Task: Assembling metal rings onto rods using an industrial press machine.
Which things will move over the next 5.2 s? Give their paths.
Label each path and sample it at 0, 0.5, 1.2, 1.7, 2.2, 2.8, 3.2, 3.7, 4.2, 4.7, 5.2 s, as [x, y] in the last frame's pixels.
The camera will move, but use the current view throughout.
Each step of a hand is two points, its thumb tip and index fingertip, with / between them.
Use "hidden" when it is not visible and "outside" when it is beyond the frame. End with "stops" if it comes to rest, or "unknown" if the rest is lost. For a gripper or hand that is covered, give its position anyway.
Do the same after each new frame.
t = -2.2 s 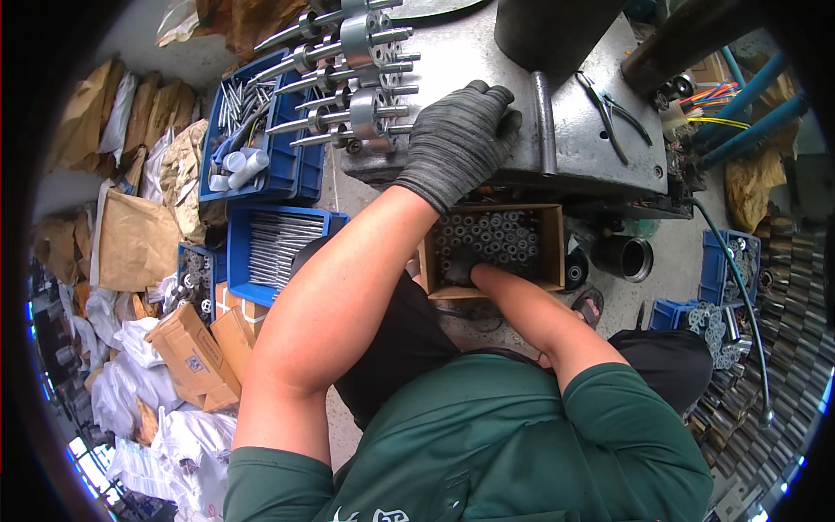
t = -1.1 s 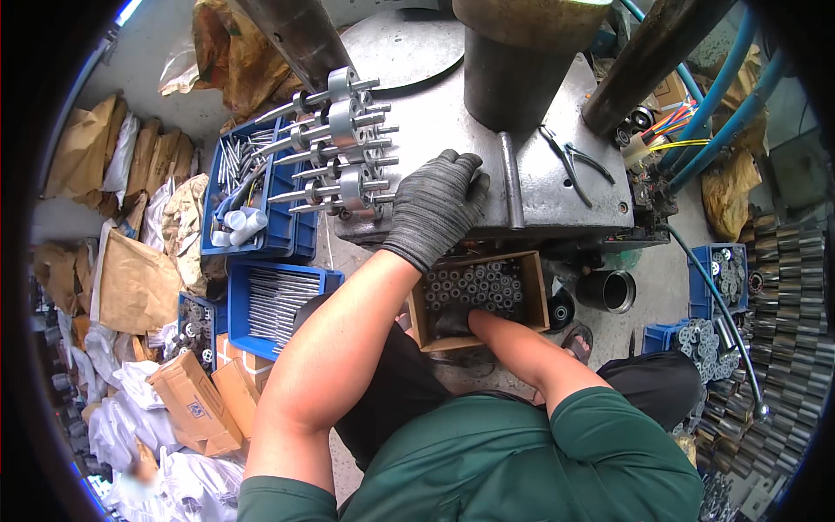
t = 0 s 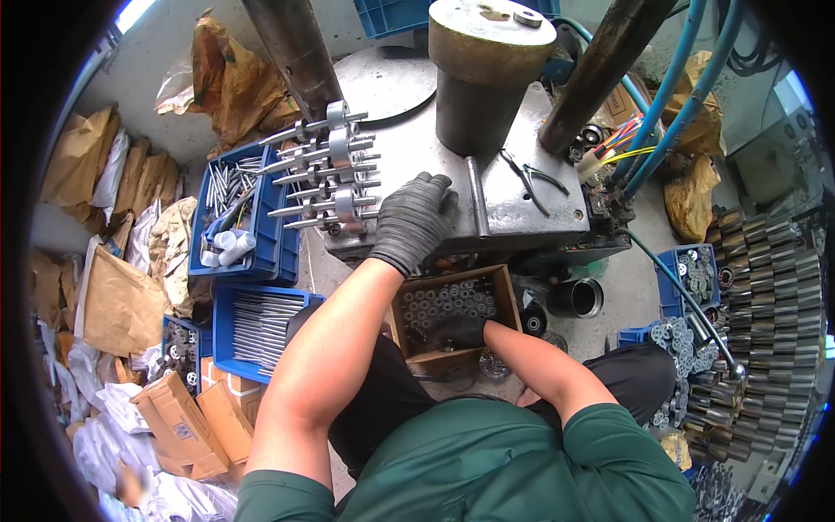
steel rod with cylindrical rotor: [344, 206] [344, 206] [344, 206] [344, 206] [324, 191] [383, 164] [465, 173] [462, 184] [467, 166] outside outside
small metal ring: hidden hidden hidden [531, 219] [518, 206] [579, 260] [588, 115] [528, 22] [534, 17] stops
blue press lever with metal knob: [685, 294] [685, 294] [685, 294] [685, 294] [685, 294] [685, 294] [685, 294] [685, 294] [685, 294] [669, 278] [667, 279]
left hand: [452, 197]/[446, 183] [453, 197]/[445, 183] [453, 196]/[446, 185] [453, 200]/[446, 186] [303, 168]/[309, 168] [404, 166]/[404, 148] [488, 181]/[477, 149] [451, 157]/[447, 148] [456, 169]/[465, 146] [544, 17]/outside outside
right hand: [434, 349]/[431, 345] [453, 356]/[446, 346] [495, 210]/[492, 190] [526, 218]/[528, 200] [513, 212]/[516, 201] [583, 269]/[579, 258] [593, 136]/[591, 111] [522, 21]/[530, 14] [560, 30]/[573, 42] [703, 322]/[708, 291] [678, 362]/[691, 314]

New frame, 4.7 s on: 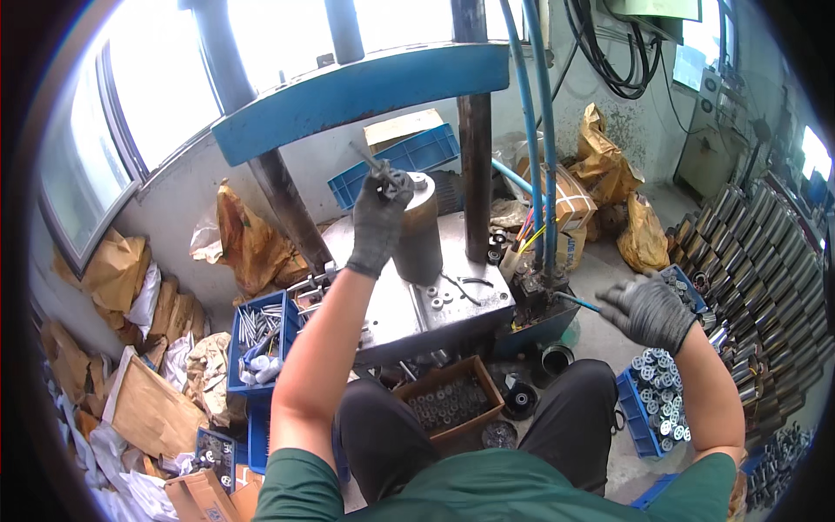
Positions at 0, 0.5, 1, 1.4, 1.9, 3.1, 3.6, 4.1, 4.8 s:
steel rod with cylindrical rotor: [390, 181] [405, 161] [411, 162] stops
blue press lever with metal knob: [596, 308] [597, 310] [598, 320] [598, 328] [602, 330] [599, 296] [600, 325] stops
left hand: [414, 188]/[396, 168] [415, 160]/[401, 143] [424, 161]/[412, 147] [424, 163]/[411, 145] [426, 161]/[411, 145] [427, 163]/[414, 155] stops
right hand: [602, 318]/[606, 296] [600, 356]/[605, 320] [621, 360]/[621, 354] [620, 375]/[618, 370] [621, 378]/[619, 374] [632, 261]/[632, 250] [619, 366]/[616, 358] stops

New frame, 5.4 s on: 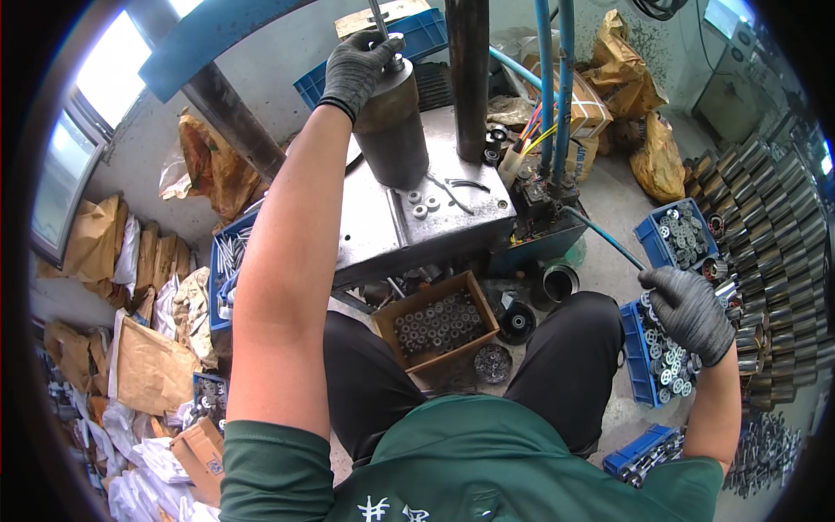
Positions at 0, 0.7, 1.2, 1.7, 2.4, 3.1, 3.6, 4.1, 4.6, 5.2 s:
steel rod with cylindrical rotor: [389, 43] [384, 45] [394, 66] [493, 305] [677, 427] [661, 484] hidden hidden hidden hidden
steel rod with cylindrical rotor: hidden hidden hidden hidden hidden hidden [305, 247] [305, 247] [299, 240] [355, 219]
blue press lever with metal knob: [618, 247] [623, 163] [612, 170] [628, 239] stops
left hand: [401, 42]/[386, 40] [399, 47]/[382, 39] [391, 104]/[381, 71] [477, 339]/[478, 291] [437, 358]/[445, 331] [432, 347]/[440, 331] [483, 293]/[485, 275] [281, 246]/[285, 249] [291, 224]/[295, 228] [382, 212]/[382, 210]
right hand: [656, 294]/[648, 278] [643, 61]/[647, 36] [637, 74]/[649, 86] [516, 327]/[543, 298] [676, 420]/[675, 417] [658, 483]/[666, 479] [670, 476]/[684, 475] [667, 306]/[654, 290] [551, 297]/[545, 287] [439, 231]/[432, 207]

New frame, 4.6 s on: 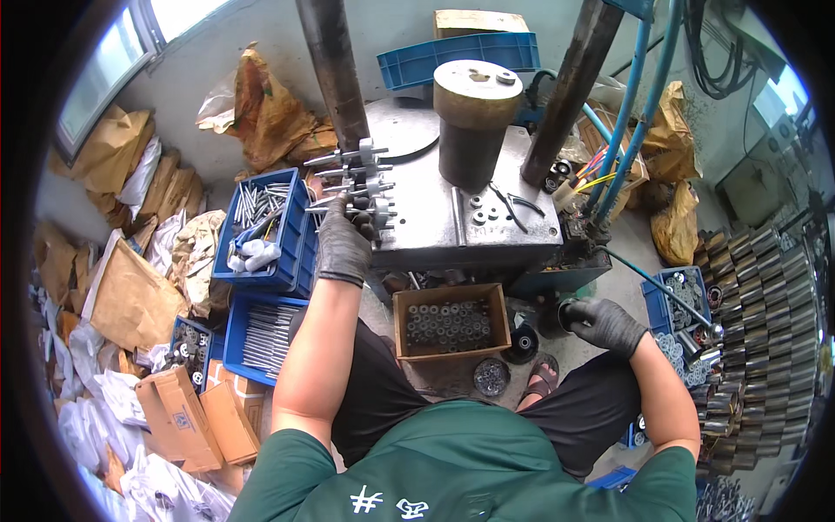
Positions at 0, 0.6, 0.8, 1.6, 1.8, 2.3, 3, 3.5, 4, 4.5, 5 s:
steel rod with cylindrical rotor: [363, 209] [424, 205] [420, 201] [443, 209] [445, 205] [435, 212] [485, 58] [506, 53] stops
small metal ring: [479, 217] [479, 217] [479, 218] [526, 85] [507, 78] stops
blue press lever with metal knob: [659, 286] [659, 286] [659, 286] [659, 286] [659, 286] [659, 286] [659, 286] [659, 286] [644, 278] [639, 295] [631, 302]
left hand: [350, 190]/[353, 196] [447, 206]/[445, 204] [436, 212]/[431, 199] [448, 224]/[443, 217] [451, 220]/[441, 206] [426, 194]/[435, 200] [493, 76]/[477, 54] [504, 61]/[492, 37] [510, 60]/[501, 35] [517, 60]/[500, 36] [523, 57]/[506, 32]
right hand: [577, 324]/[572, 314] [493, 240]/[491, 215] [485, 237]/[486, 220] [523, 88]/[527, 81] [509, 76]/[516, 73] [520, 82]/[524, 76] [512, 319]/[520, 313] [527, 342]/[515, 318] [644, 335]/[652, 302] [655, 350]/[656, 333] [641, 367]/[645, 363]

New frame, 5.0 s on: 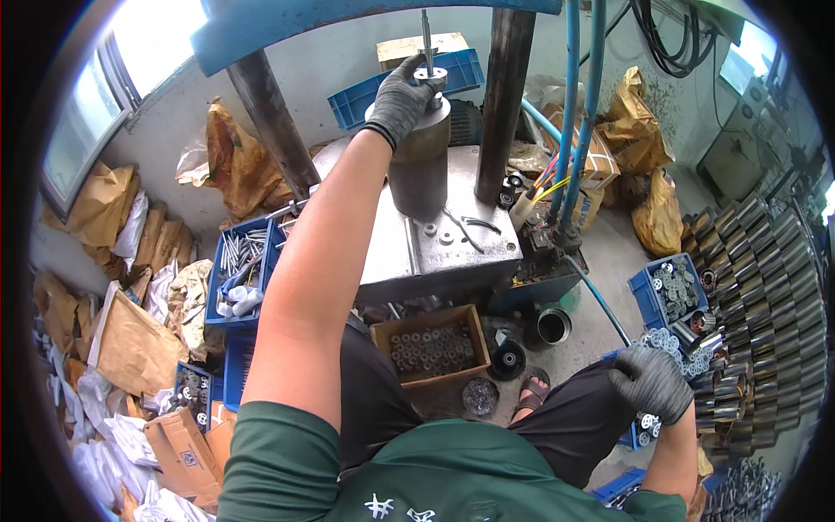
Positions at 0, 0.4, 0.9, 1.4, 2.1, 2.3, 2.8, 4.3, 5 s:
blue press lever with metal knob: [605, 305] [606, 305] [622, 260] [610, 290] [612, 289] [623, 248] [608, 288] [611, 306] [611, 303]
left hand: [449, 79]/[432, 57] [451, 78]/[432, 58] [445, 78]/[436, 70] [447, 79]/[437, 72] [445, 79]/[436, 73] stops
right hand: [615, 373]/[621, 368] [617, 372]/[623, 364] [679, 219]/[681, 202] [634, 336]/[629, 315] [646, 317]/[648, 297] [675, 191]/[681, 173] [638, 335]/[629, 314] [626, 371]/[618, 357] [628, 368]/[621, 353]

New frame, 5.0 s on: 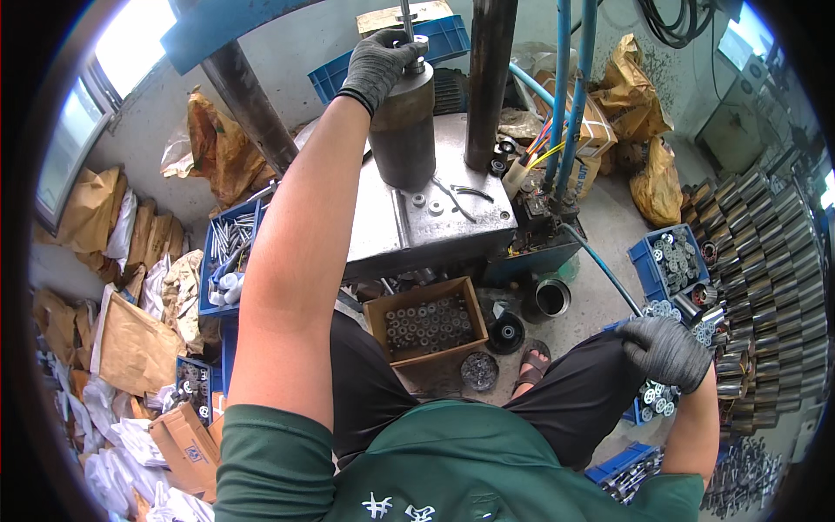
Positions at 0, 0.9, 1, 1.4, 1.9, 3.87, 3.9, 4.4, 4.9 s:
steel rod with cylindrical rotor: [412, 46] [411, 46] [413, 45] [471, 277] [498, 338] hidden hidden hidden hidden
blue press lever with metal knob: [612, 274] [623, 191] [624, 192] [624, 259] stops
left hand: [426, 47]/[413, 42] [425, 52]/[415, 39] [427, 51]/[417, 34] [483, 295]/[476, 264] [461, 287]/[465, 285] [350, 246]/[349, 238] [331, 241]/[329, 234] [289, 241]/[290, 241] [346, 231]/[337, 221]
right hand: [631, 343]/[624, 328] [656, 99]/[660, 91] [658, 104]/[661, 95] [694, 246]/[688, 233] [488, 335]/[489, 325] [613, 323]/[617, 318] [595, 321]/[599, 315] [527, 313]/[522, 302] [511, 285]/[504, 266]

